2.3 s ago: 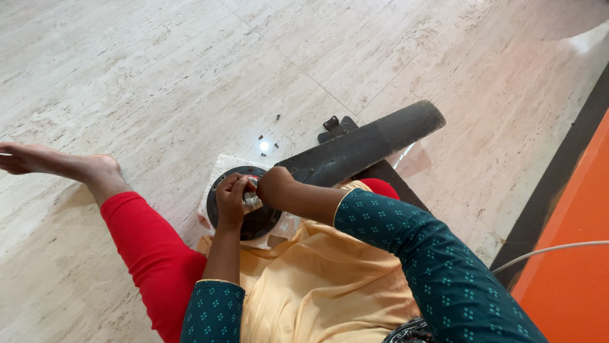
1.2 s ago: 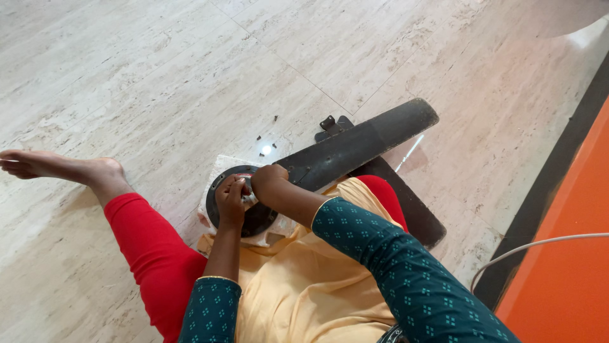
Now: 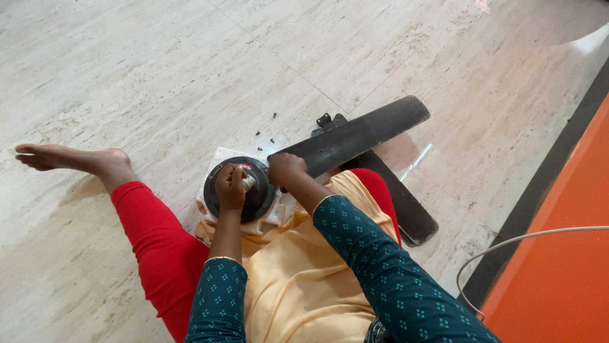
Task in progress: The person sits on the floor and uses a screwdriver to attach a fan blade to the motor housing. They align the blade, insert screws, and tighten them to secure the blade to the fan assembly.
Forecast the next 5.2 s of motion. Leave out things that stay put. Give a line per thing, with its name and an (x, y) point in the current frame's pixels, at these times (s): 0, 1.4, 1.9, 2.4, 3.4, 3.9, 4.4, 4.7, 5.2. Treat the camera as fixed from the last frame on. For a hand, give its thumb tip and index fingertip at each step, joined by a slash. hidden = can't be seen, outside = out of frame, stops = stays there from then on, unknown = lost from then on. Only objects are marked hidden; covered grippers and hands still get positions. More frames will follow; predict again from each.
green-handled screwdriver: hidden (281, 176) hidden hidden hidden hidden hidden hidden (297, 170)
left hand: (239, 166)/(243, 175) (239, 167)/(242, 174) (238, 169)/(243, 177) (245, 172)/(241, 166) (272, 177)/(264, 165) (271, 179)/(265, 172) (275, 185)/(266, 177) (274, 188)/(267, 178) (243, 186)/(230, 177)
right hand: (274, 174)/(277, 171) (283, 179)/(281, 174) (273, 176)/(275, 173) (268, 174)/(268, 171) (263, 186)/(265, 173) (267, 190)/(266, 186) (260, 191)/(262, 191) (260, 188)/(262, 188) (305, 174)/(312, 176)

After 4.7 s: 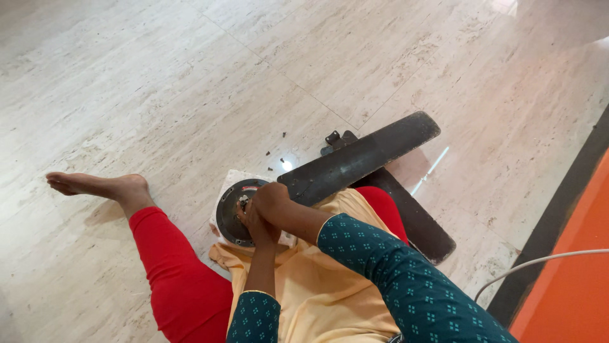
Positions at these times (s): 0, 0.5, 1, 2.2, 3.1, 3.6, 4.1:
green-handled screwdriver: hidden (299, 187) (349, 159) (311, 143) (296, 149) (281, 179) (275, 187)
left hand: (276, 206)/(269, 196) (245, 205)/(233, 196) (250, 203)/(232, 194) (245, 200)/(234, 192) (243, 204)/(232, 195) (245, 202)/(233, 196) (243, 200)/(236, 199)
right hand: (263, 205)/(265, 205) (307, 190)/(315, 192) (328, 165)/(348, 162) (292, 157)/(327, 140) (281, 159)/(289, 155) (265, 194)/(278, 186) (260, 203)/(280, 183)

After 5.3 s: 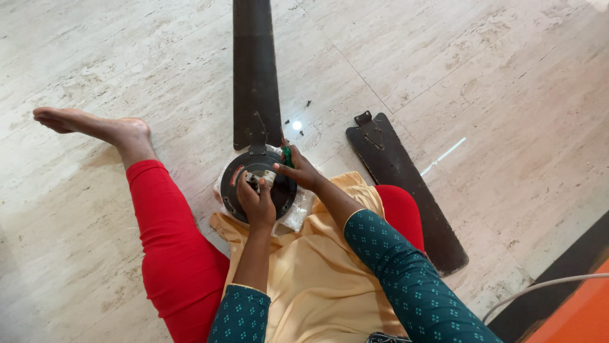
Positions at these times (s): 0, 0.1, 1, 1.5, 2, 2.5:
black ceiling fan motor with attached blade: (259, 187) (258, 188) (255, 184) (254, 182) (251, 176) (257, 180)
green-handled screwdriver: (286, 150) (287, 148) (273, 193) (278, 185) (277, 171) (285, 178)
left hand: (263, 180)/(245, 171) (262, 180)/(244, 173) (213, 173)/(220, 167) (211, 175)/(219, 168) (214, 184)/(214, 176) (200, 187)/(219, 174)
right hand: (276, 165)/(282, 148) (277, 161)/(282, 140) (271, 225)/(283, 190) (278, 217)/(286, 183) (286, 202)/(285, 167) (277, 217)/(292, 174)

